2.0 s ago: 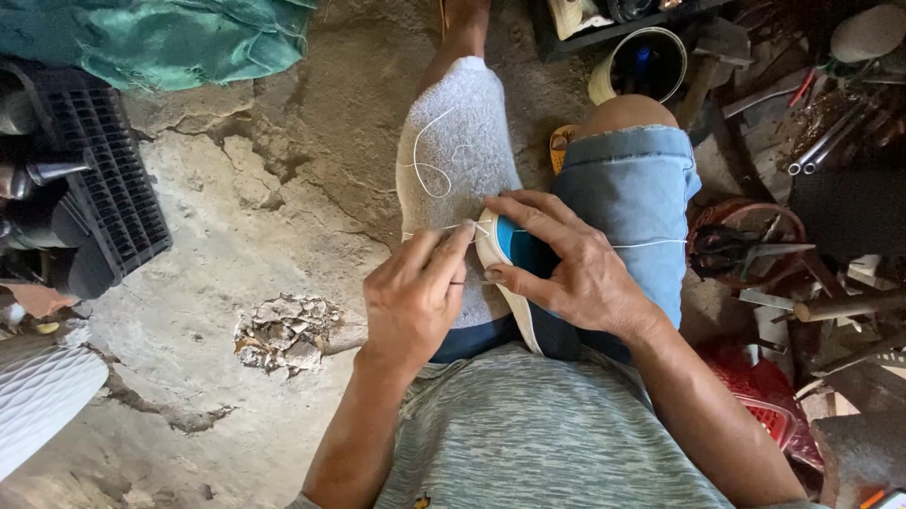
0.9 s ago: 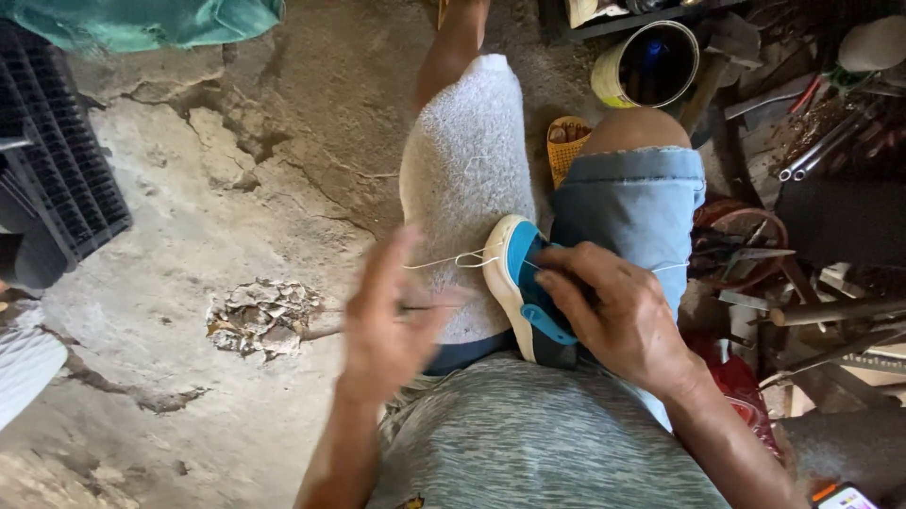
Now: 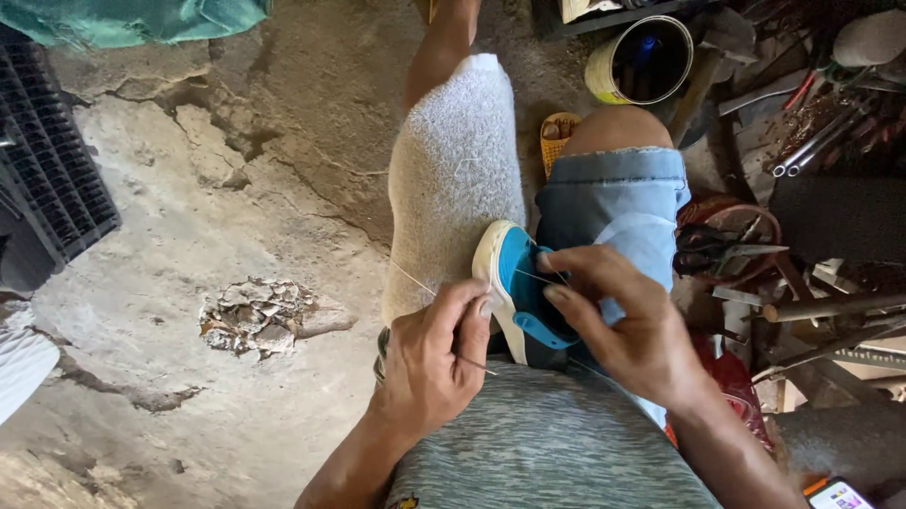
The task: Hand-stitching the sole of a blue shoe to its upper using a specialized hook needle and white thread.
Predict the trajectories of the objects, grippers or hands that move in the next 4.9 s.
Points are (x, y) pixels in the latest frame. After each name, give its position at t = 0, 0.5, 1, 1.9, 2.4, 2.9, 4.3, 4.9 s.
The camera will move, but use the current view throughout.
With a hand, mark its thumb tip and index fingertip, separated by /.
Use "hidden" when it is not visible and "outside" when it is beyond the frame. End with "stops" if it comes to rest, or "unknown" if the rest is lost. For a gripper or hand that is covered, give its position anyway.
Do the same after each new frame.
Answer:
blue clog shoe with white sole: (521, 294) (514, 285) (516, 293) (516, 289) (516, 289) (520, 286) (506, 315) (512, 307)
hook needle with handle: (481, 368) (489, 354) (487, 345) (463, 296) (466, 292) (490, 276) (412, 265) (374, 268)
white thread: (532, 274) (596, 241) (601, 244) (479, 282) (479, 279) (494, 268) (505, 270) (530, 282)
left hand: (485, 310)/(490, 293) (491, 287)/(495, 283) (483, 287)/(492, 278) (437, 338)/(461, 310) (438, 337)/(460, 305) (444, 318)/(481, 282) (406, 275)/(452, 270) (437, 271)/(465, 264)
right hand: (554, 297)/(543, 261) (537, 291)/(519, 275) (552, 298)/(525, 288) (511, 306)/(521, 283) (511, 303)/(522, 280) (515, 300)/(523, 276) (558, 288)/(538, 263) (578, 321)/(569, 313)

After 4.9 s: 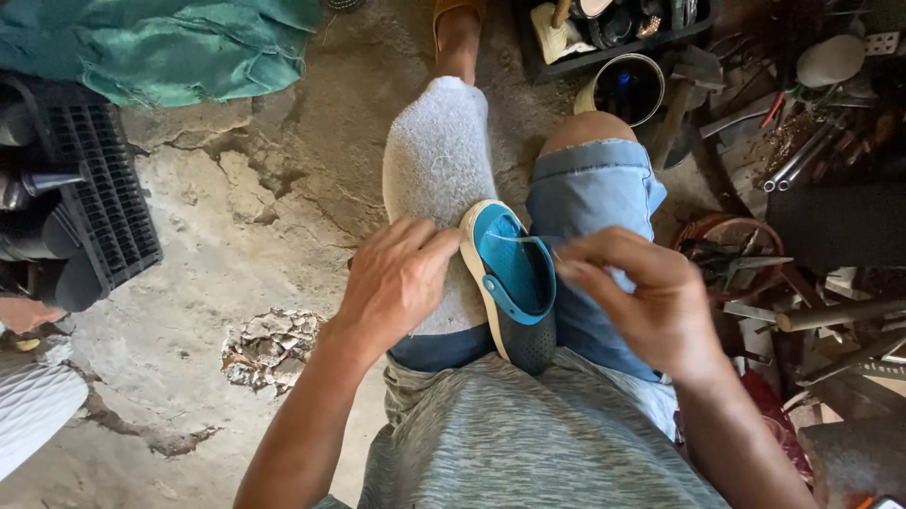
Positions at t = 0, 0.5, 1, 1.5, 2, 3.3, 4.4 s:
blue clog shoe with white sole: (510, 283) (509, 278) (522, 265) (524, 260) (527, 251) (511, 264) (519, 264)
hook needle with handle: (383, 246) (355, 249) (369, 238) (478, 234) hidden (464, 290) (293, 331)
white thread: (518, 239) (499, 235) (515, 235) (522, 233) (449, 233) (441, 240) (423, 259)
left hand: (440, 251)/(465, 245) (459, 239)/(468, 242) (475, 233)/(476, 236) (483, 238)/(472, 237) (438, 275)/(373, 277) (482, 279)/(479, 284) (310, 325)/(307, 315)
right hand: (564, 271)/(556, 265) (511, 237)/(499, 220) (539, 248)/(528, 239) (550, 238)/(543, 245) (530, 243)/(528, 201) (489, 260)/(478, 201) (543, 242)/(538, 224)

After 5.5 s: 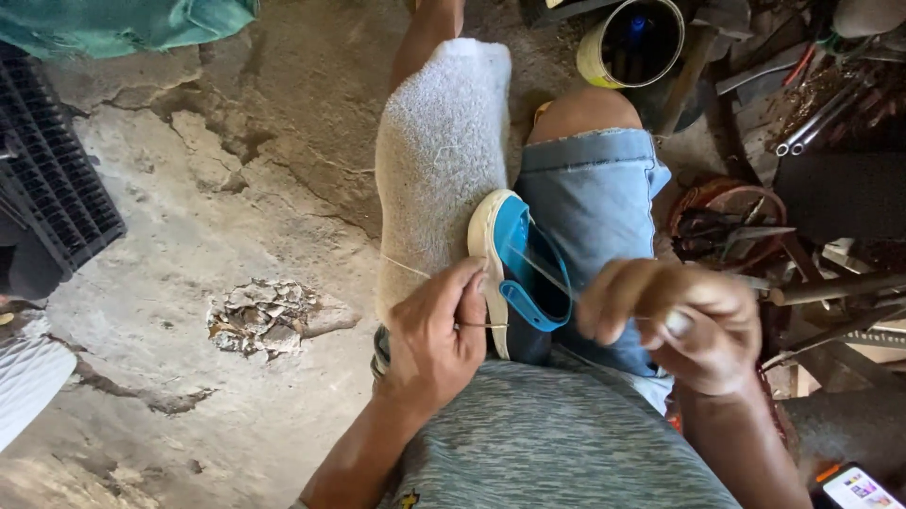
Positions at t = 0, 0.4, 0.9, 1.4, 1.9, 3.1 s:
blue clog shoe with white sole: (520, 277) (513, 275) (520, 267) (508, 280) (521, 296) (508, 273)
hook needle with handle: (481, 325) (477, 325) (492, 318) (467, 326) (439, 333) (483, 262)
white thread: (541, 271) (527, 257) (551, 280) (545, 271) (466, 298) (534, 251)
left hand: (482, 284)/(482, 262) (481, 284)/(490, 264) (493, 276)/(500, 257) (475, 285)/(487, 266) (440, 347)/(435, 311) (436, 315)/(472, 270)
right hand: (665, 319)/(644, 348) (543, 284)/(527, 250) (566, 293)/(538, 266) (498, 304)/(507, 266) (516, 306)/(519, 273) (502, 289)/(510, 264)

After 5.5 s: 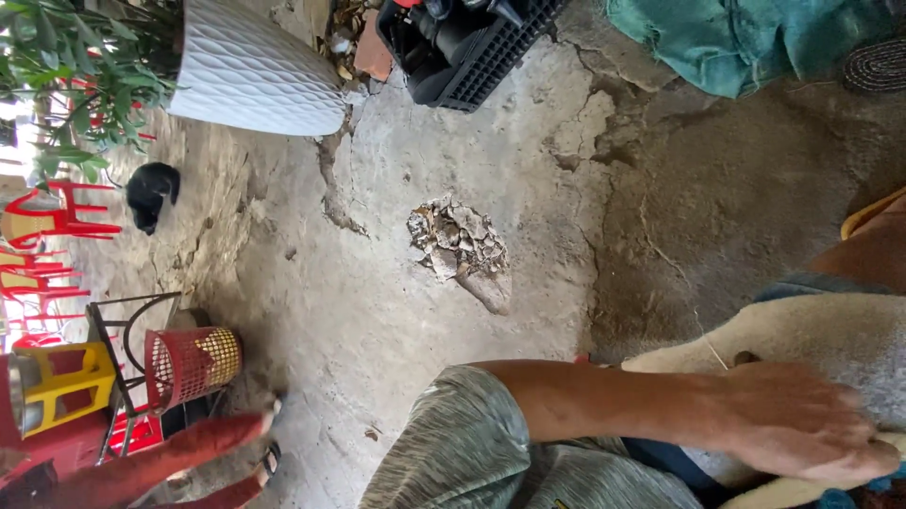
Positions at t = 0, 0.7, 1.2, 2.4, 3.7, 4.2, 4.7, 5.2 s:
blue clog shoe with white sole: (821, 492) (855, 505) (839, 503) outside outside outside outside outside
hook needle with handle: (746, 361) (671, 318) hidden (801, 460) (594, 279) (818, 467) (794, 460) (792, 487)
white thread: hidden (817, 435) (847, 450) (845, 467) (680, 351) (859, 458) (832, 456) outside
left hand: (851, 454)/(849, 461) (800, 458)/(729, 383) outside (838, 466)/(762, 454) (597, 291)/(583, 288) (860, 507)/outside (843, 508)/(860, 409) (840, 508)/(828, 408)

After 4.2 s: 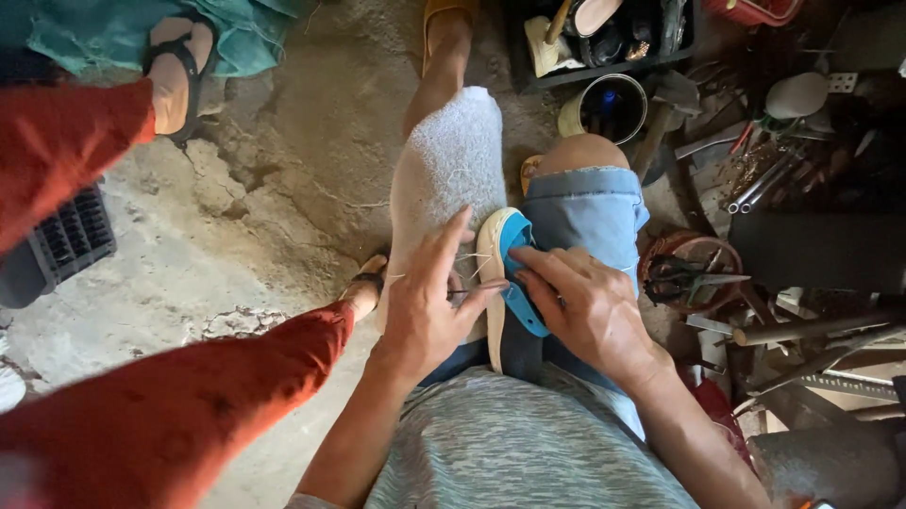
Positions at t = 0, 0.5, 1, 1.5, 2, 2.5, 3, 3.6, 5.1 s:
blue clog shoe with white sole: (512, 290) (516, 291) (527, 296) (514, 293) (513, 286) (506, 284) (510, 290) (525, 304) (516, 258)
hook needle with handle: (464, 291) (466, 294) (474, 315) (483, 338) (481, 335) (485, 328) (419, 298) (504, 298) (492, 266)
white thread: (474, 262) (472, 271) (558, 279) (572, 312) (529, 259) (411, 279) (459, 262) (450, 281) (459, 262)
left hand: (508, 284)/(463, 204) (508, 291)/(459, 227) (512, 289)/(456, 240) (482, 294)/(488, 274) (468, 288)/(486, 262) (470, 283)/(487, 257) (451, 289)/(445, 256) (467, 343)/(488, 311) (452, 312)/(487, 268)
right hand: (522, 273)/(515, 249) (530, 271)/(513, 259) (616, 312)/(599, 310) (591, 325)/(580, 327) (555, 274)/(542, 256) (527, 275)/(511, 258) (520, 302)/(521, 279) (523, 332)/(527, 293) (500, 292)/(512, 271)

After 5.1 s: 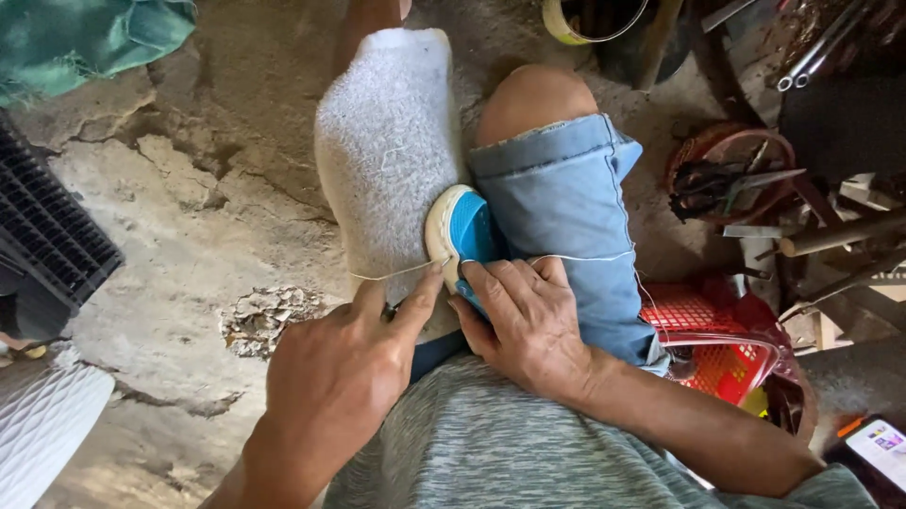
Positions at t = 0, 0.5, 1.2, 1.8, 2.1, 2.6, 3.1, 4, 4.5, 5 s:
blue clog shoe with white sole: (467, 252) (470, 267) (464, 314) (470, 304) (466, 307) (466, 302) (474, 295) (471, 293) stops
hook needle with handle: (442, 264) (430, 272) (414, 282) (426, 270) (432, 264) hidden hidden (363, 285) (416, 294) (431, 292)
white thread: (399, 271) (577, 258) (448, 282) (451, 320) (593, 287) (459, 275) (464, 276) (396, 277) (385, 279) (382, 281)
left hand: (403, 327)/(435, 269) (416, 299)/(453, 254) (371, 299)/(405, 286) (397, 287)/(426, 270) (409, 281)/(427, 269) (417, 285)/(421, 281) (423, 269)/(429, 273) (396, 291)/(355, 289) (380, 344)/(393, 299) (402, 335)/(415, 302)
right hand: (454, 295)/(463, 270) (460, 304)/(468, 268) (490, 288)/(478, 280) (480, 339)/(465, 332) (465, 279)/(447, 266) (478, 281)/(466, 268) (473, 275)/(454, 263) (487, 272)/(471, 251) (469, 313)/(479, 274) (470, 315)/(477, 277)

